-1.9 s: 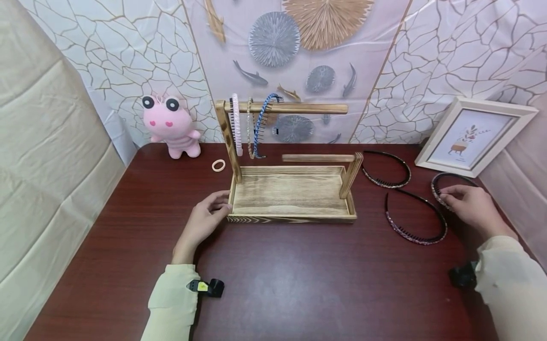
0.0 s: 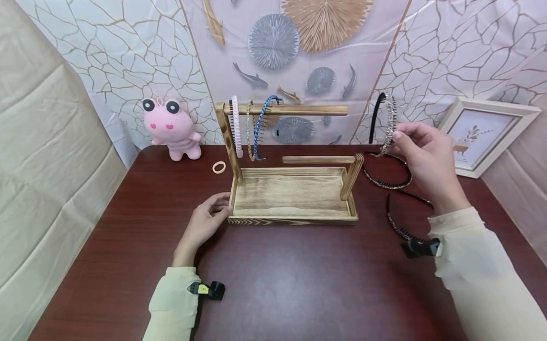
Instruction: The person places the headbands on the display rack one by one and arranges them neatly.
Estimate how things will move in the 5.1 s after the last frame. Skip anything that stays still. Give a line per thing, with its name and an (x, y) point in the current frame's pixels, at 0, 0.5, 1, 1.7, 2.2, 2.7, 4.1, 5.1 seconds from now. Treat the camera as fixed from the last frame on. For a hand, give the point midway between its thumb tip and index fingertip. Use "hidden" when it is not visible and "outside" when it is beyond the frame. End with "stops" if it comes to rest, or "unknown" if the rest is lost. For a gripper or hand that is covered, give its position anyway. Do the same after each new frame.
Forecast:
silver rhinestone headband: (391, 119) (354, 112) (310, 119) (292, 122) stops
right hand: (395, 133) (359, 127) (319, 130) (302, 129) (302, 129) (326, 130) (453, 221) (445, 232)

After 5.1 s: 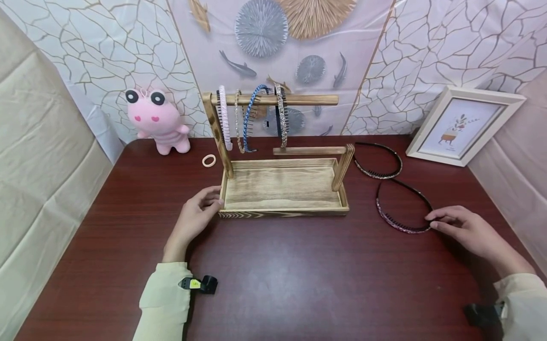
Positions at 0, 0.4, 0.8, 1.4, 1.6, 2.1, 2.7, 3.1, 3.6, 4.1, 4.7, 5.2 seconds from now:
purple rhinestone headband: (398, 226) (397, 226) (392, 222) (396, 212) (399, 201) (417, 171) (418, 137) (399, 118) (358, 105) (321, 107) (302, 111) (304, 113)
right hand: (433, 221) (431, 222) (426, 219) (424, 218) (426, 212) (432, 194) (419, 162) (398, 142) (361, 127) (325, 122) (307, 122) (309, 121)

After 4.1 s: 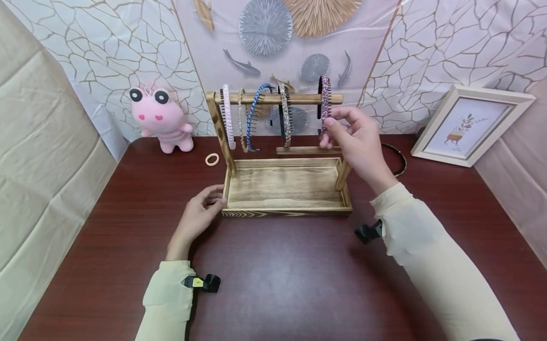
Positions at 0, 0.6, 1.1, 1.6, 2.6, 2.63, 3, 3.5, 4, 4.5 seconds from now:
purple rhinestone headband: (326, 106) (306, 110) (308, 112) stops
gold rhinestone headband: (401, 170) (401, 170) (401, 170) (401, 170) (401, 170) (401, 170) (378, 175) (376, 175) (378, 164) (379, 159)
right hand: (330, 121) (311, 121) (313, 120) (338, 121) (408, 163) (407, 165) (403, 171) (402, 173) (402, 170) (403, 167)

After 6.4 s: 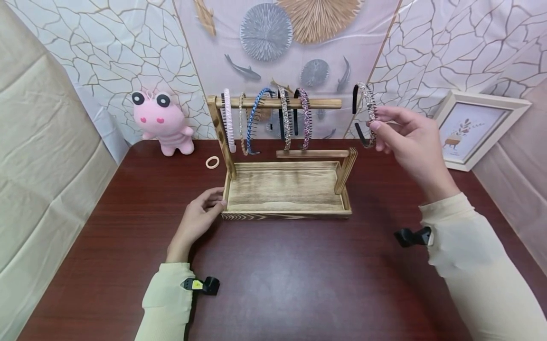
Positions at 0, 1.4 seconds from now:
gold rhinestone headband: (371, 110) (322, 118)
right hand: (375, 119) (324, 116)

